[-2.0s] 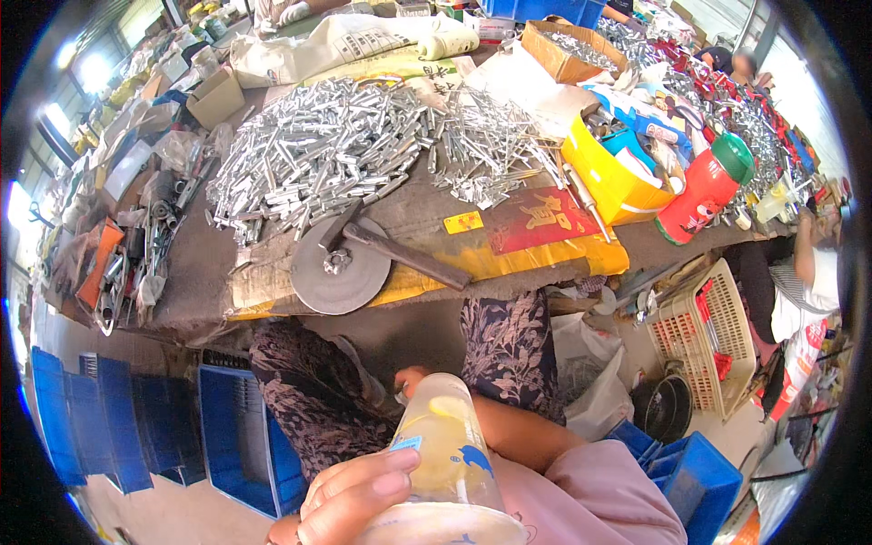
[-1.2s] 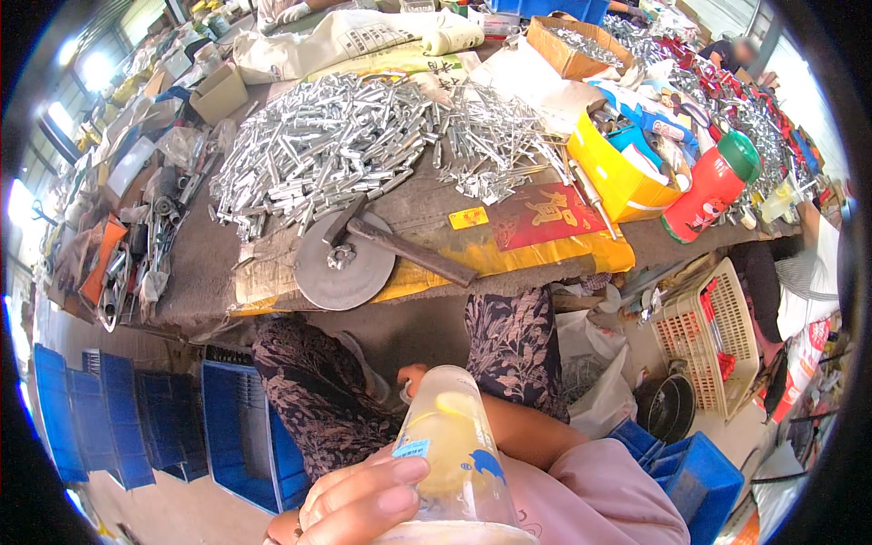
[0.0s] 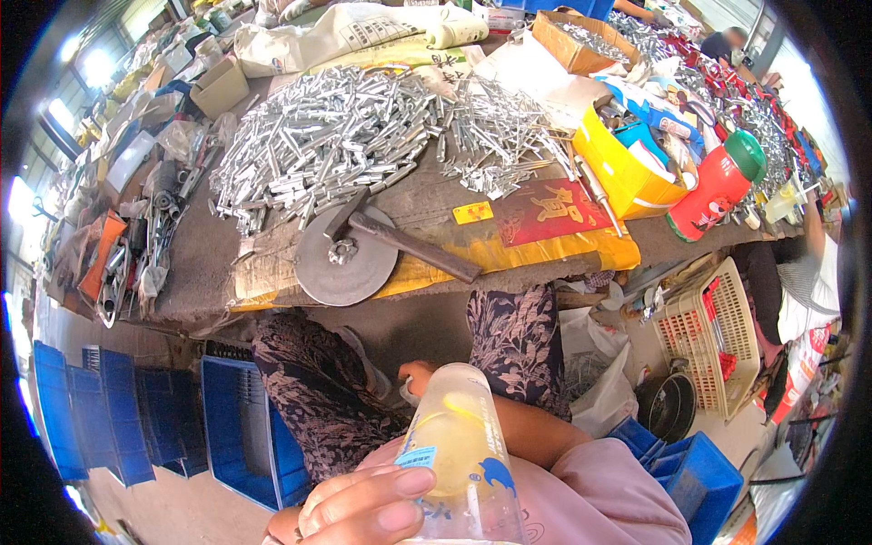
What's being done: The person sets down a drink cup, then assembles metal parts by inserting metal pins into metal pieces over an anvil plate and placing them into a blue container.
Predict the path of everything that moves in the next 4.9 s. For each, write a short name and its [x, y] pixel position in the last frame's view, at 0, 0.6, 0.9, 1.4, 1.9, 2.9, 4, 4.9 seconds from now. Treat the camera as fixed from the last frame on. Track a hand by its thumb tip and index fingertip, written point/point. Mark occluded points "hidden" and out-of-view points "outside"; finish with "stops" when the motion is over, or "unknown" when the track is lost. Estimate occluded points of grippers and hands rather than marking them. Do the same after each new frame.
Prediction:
left hand: outside [488, 508]/[420, 526] [466, 523]/[425, 516] [494, 532]/[444, 544] [526, 533]/outside outside [552, 520]/[501, 544] [471, 509]/[422, 483]

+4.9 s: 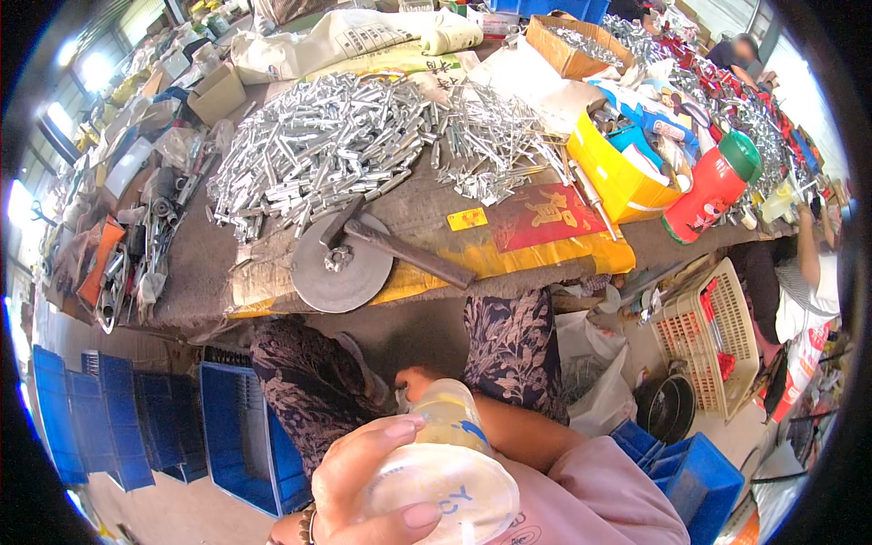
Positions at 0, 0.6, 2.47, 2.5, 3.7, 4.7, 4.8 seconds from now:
clear plastic drink cup with straw: [444, 461] [442, 458] [451, 458] [452, 458] [458, 476] [440, 473] [439, 471]
left hand: [465, 512]/[415, 485] [493, 505]/[416, 493] [491, 510]/[445, 463] [493, 511]/[449, 464] outside outside [455, 532]/[444, 537]

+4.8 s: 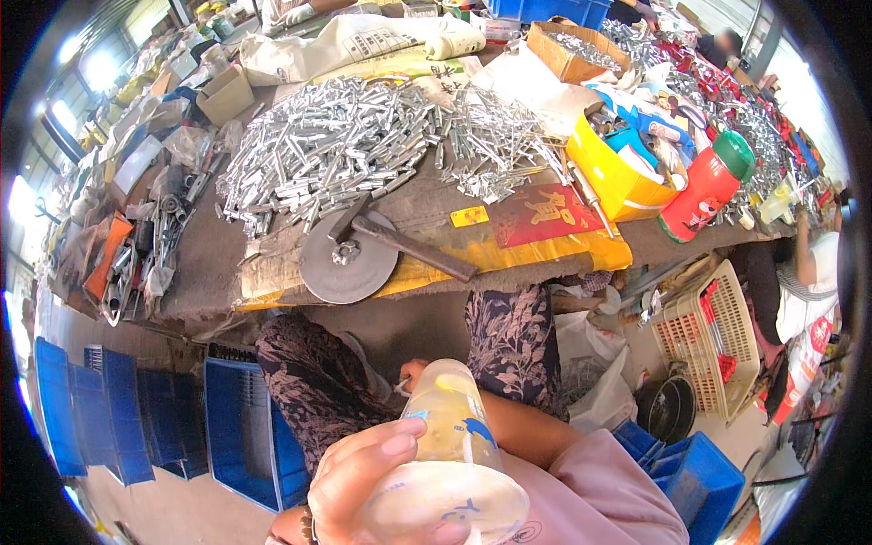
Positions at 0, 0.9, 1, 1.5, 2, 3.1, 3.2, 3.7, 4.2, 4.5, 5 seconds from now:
clear plastic drink cup with straw: [447, 452] [450, 442] [442, 437] [407, 392] [286, 400] [484, 18] [491, 19] [513, 35] stops
crumpled white tissue: [402, 387] [407, 388] hidden hidden hidden hidden hidden hidden hidden hidden [648, 205]
left hand: [460, 517]/[451, 516] [476, 498]/[500, 466] [478, 478]/[487, 463] [441, 427]/[399, 356] [335, 437]/[229, 358] outside outside [526, 26]/outside [500, 1]/outside [441, 89]/[437, 34] [328, 339]/[326, 317]
right hand: [406, 387]/[403, 378] [414, 384]/[414, 374] [418, 381]/[418, 372] [444, 392]/[444, 387] [406, 370]/[406, 367] [381, 351]/[384, 351] [373, 354]/[378, 350] [365, 349]/[348, 351] [375, 355]/[374, 356] [392, 349]/[387, 347] [620, 265]/[631, 248]

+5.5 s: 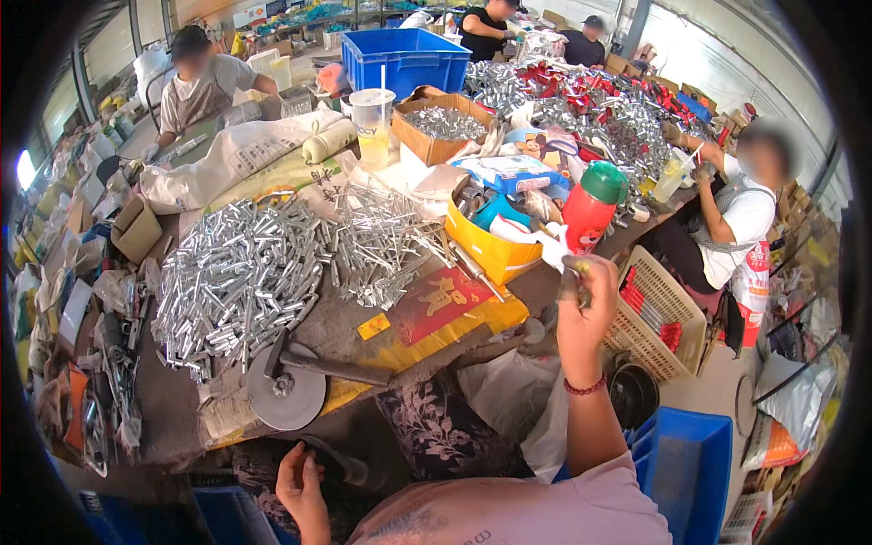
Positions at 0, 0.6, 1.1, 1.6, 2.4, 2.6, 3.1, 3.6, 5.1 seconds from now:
crumpled white tissue: [555, 249] [525, 285] stops
left hand: [307, 460]/[299, 446] [311, 459]/[302, 445] [311, 458]/[300, 443] [315, 459]/[305, 445] [312, 466]/[301, 451] [323, 465]/[312, 450] [241, 434]/[230, 415] [249, 357]/[232, 332] [285, 419]/[275, 407]
right hand: [569, 275]/[572, 262] [545, 281]/[545, 266] [553, 278]/[554, 261] [537, 289]/[544, 279] [565, 283]/[566, 258] [474, 374]/[460, 352] outside [379, 363]/[362, 346] [322, 398]/[315, 397]

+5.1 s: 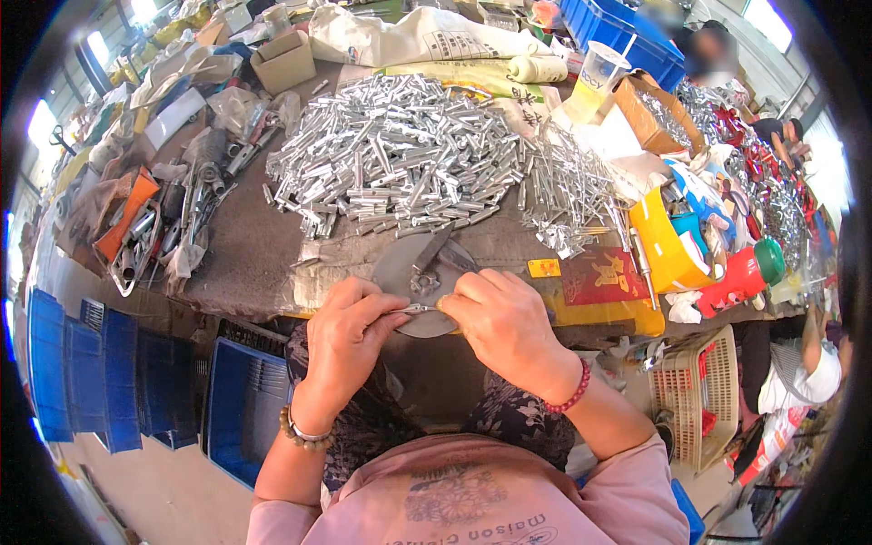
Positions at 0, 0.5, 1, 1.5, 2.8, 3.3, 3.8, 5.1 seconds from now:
thin metal pin: [431, 309] [426, 309] [453, 307] [452, 307] [456, 306] [453, 305] [455, 306] [417, 312]
right hand: [462, 317]/[456, 313] [460, 314]/[455, 308] [558, 253]/[558, 245] [561, 252]/[559, 236] [545, 241]/[546, 232] [559, 251]/[556, 241] [558, 243]/[552, 233] [439, 308]/[431, 299]

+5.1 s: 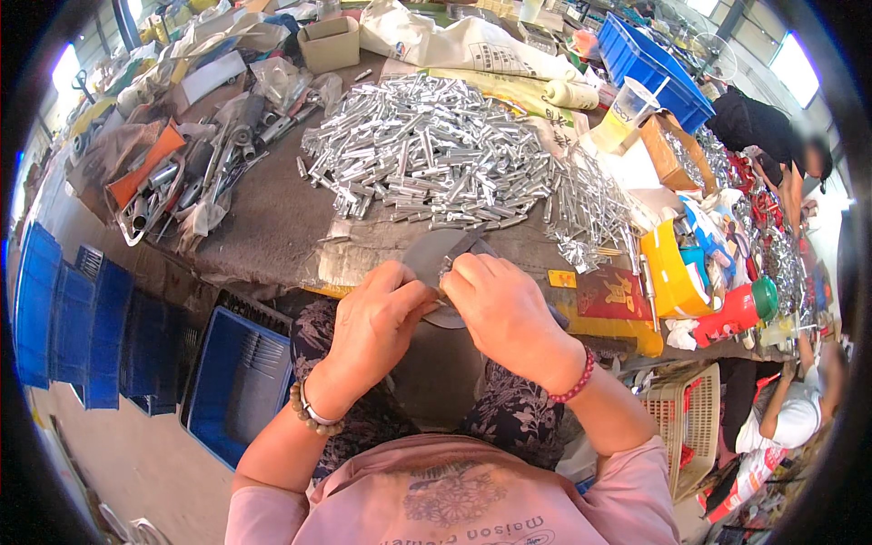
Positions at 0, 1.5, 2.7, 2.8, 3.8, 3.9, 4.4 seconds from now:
short silver metal piece: hidden [435, 305] [241, 340] [239, 348] hidden hidden hidden
thin metal pin: [441, 302] [465, 307] [253, 355] [253, 362] hidden hidden hidden
left hand: [428, 306]/[428, 296] [420, 309]/[423, 296] [258, 351]/[247, 338] [248, 357]/[238, 347] [228, 341]/[224, 345] [208, 313]/[213, 317] [350, 199]/[346, 174]
right hand: [463, 301]/[458, 290] [504, 320]/[494, 299] [489, 312]/[488, 297] [490, 311]/[487, 297] [481, 318]/[476, 302] [475, 319]/[468, 305] [482, 345]/[474, 330]

